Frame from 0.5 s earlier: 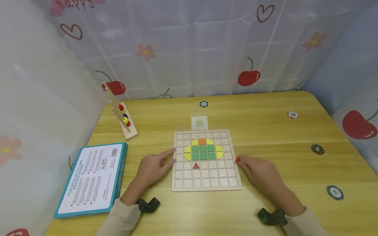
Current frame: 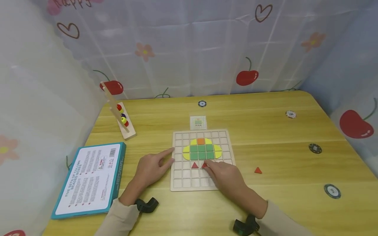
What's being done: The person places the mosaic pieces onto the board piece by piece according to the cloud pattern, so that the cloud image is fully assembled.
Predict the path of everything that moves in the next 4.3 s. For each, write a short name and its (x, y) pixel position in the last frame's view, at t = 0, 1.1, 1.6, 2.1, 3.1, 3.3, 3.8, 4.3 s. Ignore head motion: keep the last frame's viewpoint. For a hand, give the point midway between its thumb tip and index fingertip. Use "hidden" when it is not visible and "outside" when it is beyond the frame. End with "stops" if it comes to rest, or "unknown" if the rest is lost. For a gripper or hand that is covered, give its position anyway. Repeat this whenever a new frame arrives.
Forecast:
red triangle mosaic piece: (258, 171) (258, 171) (258, 171) (258, 171) (254, 168) (242, 167) (213, 164) (211, 165)
right hand: (207, 166) (205, 166) (208, 163) (252, 154) (253, 169) (243, 167) (214, 166) (212, 168)

